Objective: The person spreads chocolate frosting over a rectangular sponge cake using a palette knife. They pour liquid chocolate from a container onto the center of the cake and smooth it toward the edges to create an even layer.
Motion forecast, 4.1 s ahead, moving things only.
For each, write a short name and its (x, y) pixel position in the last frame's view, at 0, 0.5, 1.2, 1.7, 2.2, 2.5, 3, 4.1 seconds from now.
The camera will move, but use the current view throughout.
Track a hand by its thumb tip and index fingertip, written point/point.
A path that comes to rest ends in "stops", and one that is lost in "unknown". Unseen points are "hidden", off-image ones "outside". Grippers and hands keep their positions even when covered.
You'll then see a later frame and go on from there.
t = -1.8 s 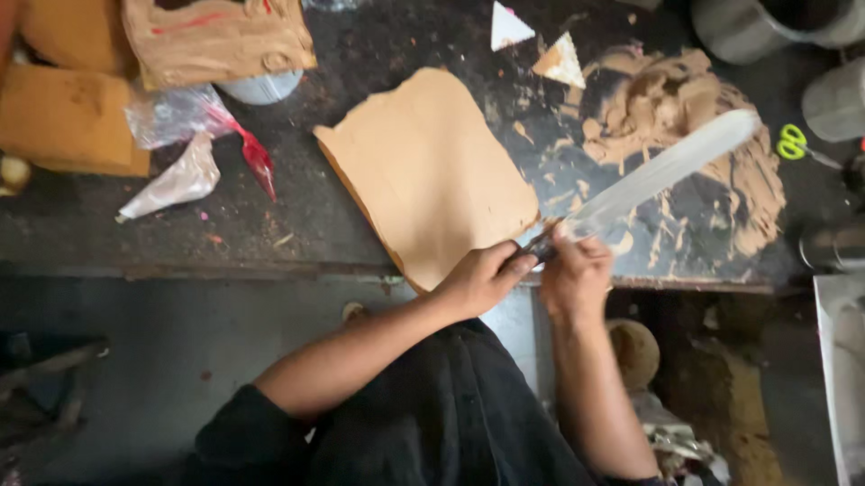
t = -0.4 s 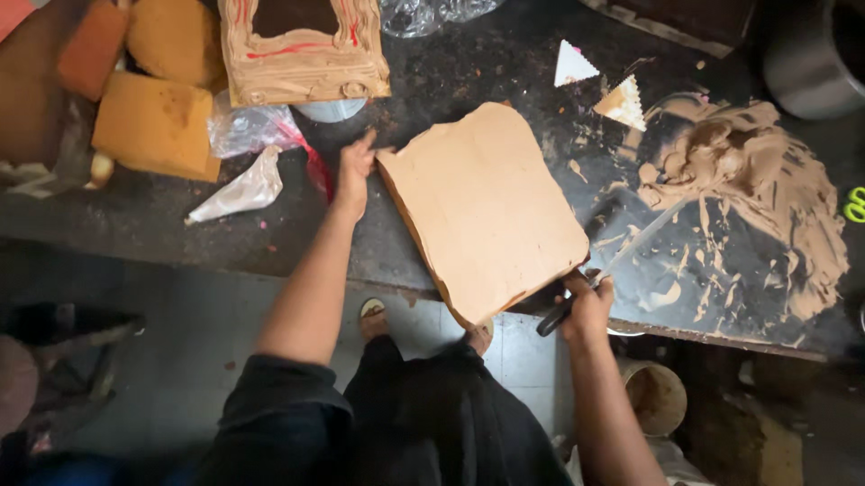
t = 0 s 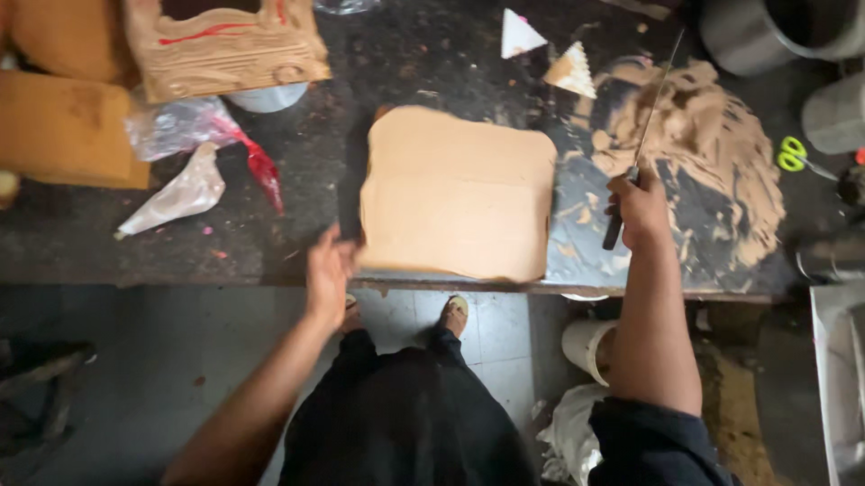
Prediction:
long steel palette knife: (645, 135) (564, 212) (546, 209) (494, 215) (384, 250) (559, 187) (581, 228) (240, 324)
left hand: (322, 244)/(339, 228) (349, 259)/(349, 243) (339, 268)/(345, 251) (324, 267)/(332, 250) (308, 273)/(311, 256) (505, 299)/(501, 301) (534, 305)/(524, 300) (255, 418)/(267, 410)
right hand: (607, 189)/(612, 178) (566, 283)/(579, 253) (545, 280)/(560, 252) (508, 279)/(514, 255) (434, 337)/(421, 305) (523, 274)/(518, 276) (676, 236)/(660, 244) (375, 331)/(370, 283)

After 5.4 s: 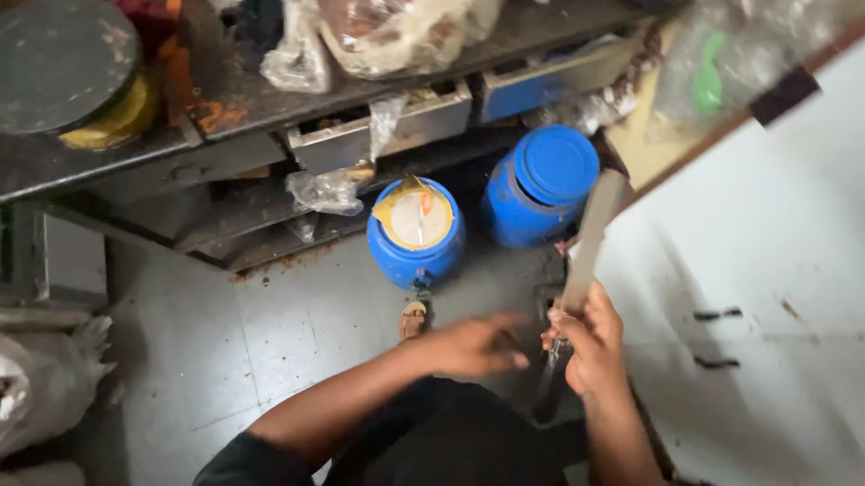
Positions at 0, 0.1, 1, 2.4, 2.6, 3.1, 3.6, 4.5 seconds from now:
long steel palette knife: (578, 283) (576, 288) outside (630, 335) (660, 324) (595, 259) (734, 306) outside
black cloth: (257, 22) (257, 22) (854, 453) (644, 183) (490, 81) hidden hidden hidden
left hand: (521, 365)/(525, 316) (476, 329)/(468, 302) (750, 376)/(776, 340) (643, 144)/(619, 142) (514, 80)/(474, 51) (609, 184)/(607, 128) (753, 161)/outside outside
right hand: (564, 307)/(575, 277) (560, 321)/(568, 267) outside (611, 412)/(627, 385) (646, 409)/(653, 358) (607, 302)/(593, 275) (746, 356)/(721, 363) outside

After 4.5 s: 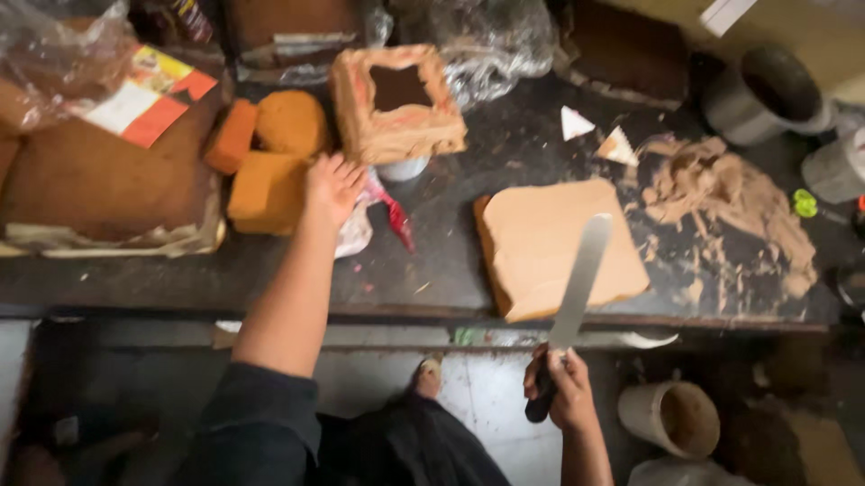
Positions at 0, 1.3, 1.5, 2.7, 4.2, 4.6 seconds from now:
long steel palette knife: (572, 311) (552, 238) (556, 231) (489, 179) (582, 171) (660, 201)
square cake with piped decoration: (397, 103) (381, 97) (383, 91) outside hidden hidden
white plastic tub of chocolate: (403, 167) (403, 167) (403, 167) (403, 167) (538, 111) (645, 139)
left hand: (321, 153)/(343, 155) (343, 181)/(350, 173) (338, 178)/(346, 171) outside (506, 168)/(498, 142) (602, 208)/(610, 176)
right hand: (554, 353)/(538, 354) (553, 281)/(531, 280) (560, 271)/(535, 274) (497, 163)/(483, 165) (595, 222)/(593, 191) (663, 226)/(661, 208)

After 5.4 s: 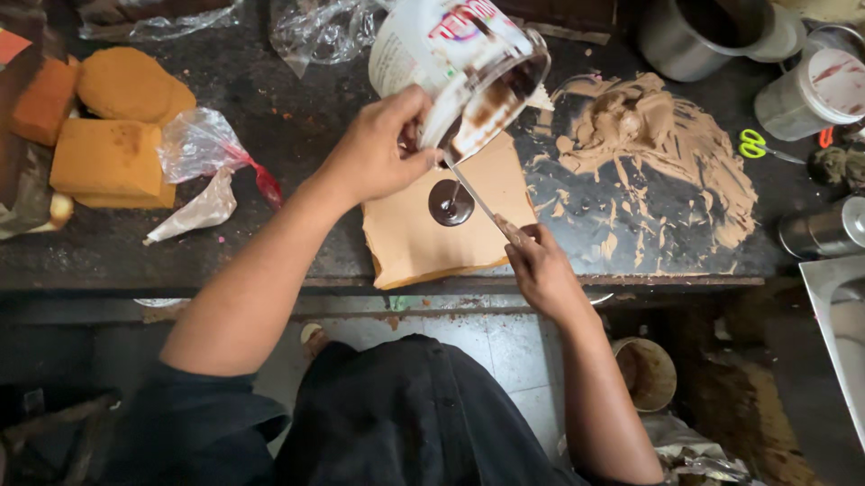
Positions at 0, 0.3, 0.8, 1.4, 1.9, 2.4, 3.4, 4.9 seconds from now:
long steel palette knife: (489, 213) (495, 215) (466, 229) (464, 239) (453, 233) (411, 248) (435, 259) (422, 233)
white plastic tub of chocolate: (457, 70) (373, 43) (224, 56) (229, 70) stops
left hand: (434, 155)/(419, 121) (363, 93)/(344, 81) (248, 112)/(244, 113) (321, 235)/(324, 231) (322, 238)/(325, 232) (320, 240)/(326, 237) (317, 245)/(320, 241) (298, 241)/(306, 241)
right hand: (510, 250)/(502, 219) (497, 247)/(499, 222) (468, 300)/(474, 265) (485, 292)/(485, 267) (461, 289)/(469, 270) (431, 306)/(432, 282) (455, 316)/(456, 293) (433, 292)/(435, 270)

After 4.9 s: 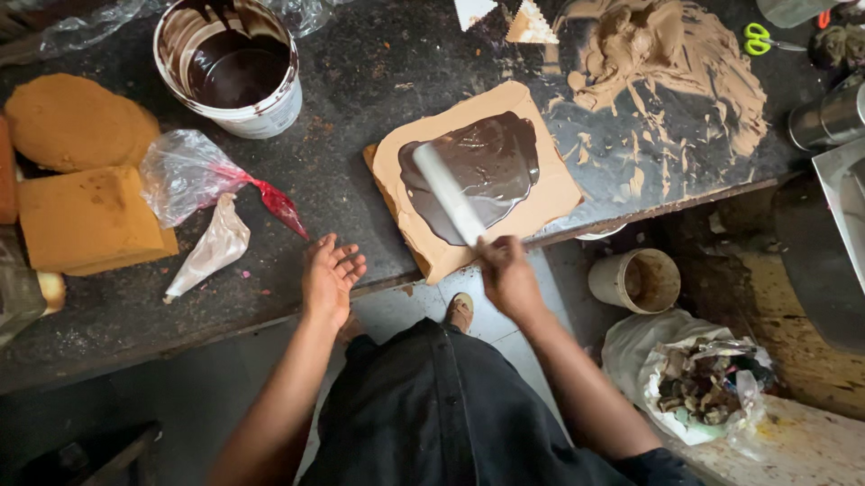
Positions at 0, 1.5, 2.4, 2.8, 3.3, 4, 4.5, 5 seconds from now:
long steel palette knife: (457, 207) (488, 218) (450, 257) (533, 220) (551, 210) (452, 219) (516, 174) (504, 184)
right hand: (481, 264)/(479, 242) (527, 266)/(520, 244) (480, 318)/(476, 292) (544, 278)/(545, 254) (561, 270)/(561, 248) (484, 273)/(480, 252) (533, 231)/(529, 208) (514, 240)/(516, 216)

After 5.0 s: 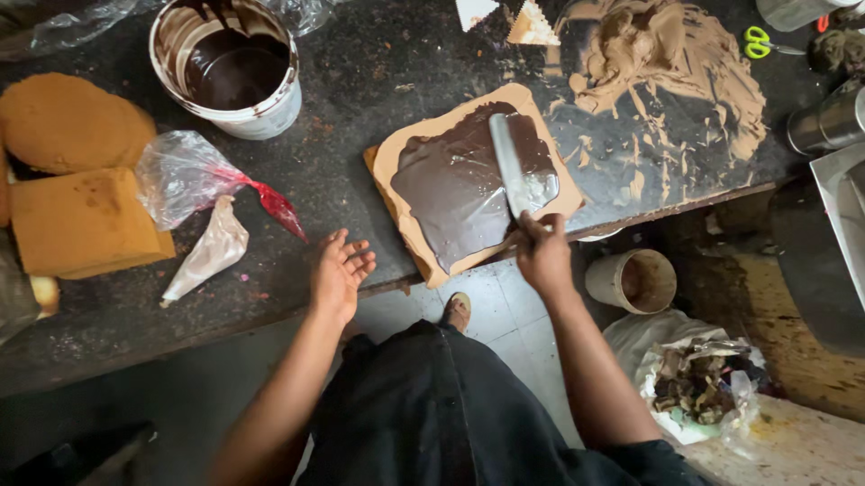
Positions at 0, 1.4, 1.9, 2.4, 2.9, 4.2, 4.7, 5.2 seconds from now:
long steel palette knife: (514, 180) (504, 215) (470, 236) (443, 237) (508, 233) (575, 169) (574, 178) (463, 242)
left hand: (339, 237)/(345, 232) (341, 253)/(345, 247) (345, 244)/(348, 239) (324, 249)/(332, 243) (336, 244)/(345, 239) (350, 249)/(356, 243) (341, 247)/(347, 242) (335, 247)/(343, 240)
right hand: (523, 236)/(525, 212) (548, 260)/(536, 237) (516, 285)/(504, 260) (473, 295)/(470, 269) (523, 294)/(521, 273) (587, 216)/(586, 195) (585, 234)/(587, 211) (490, 312)/(482, 283)

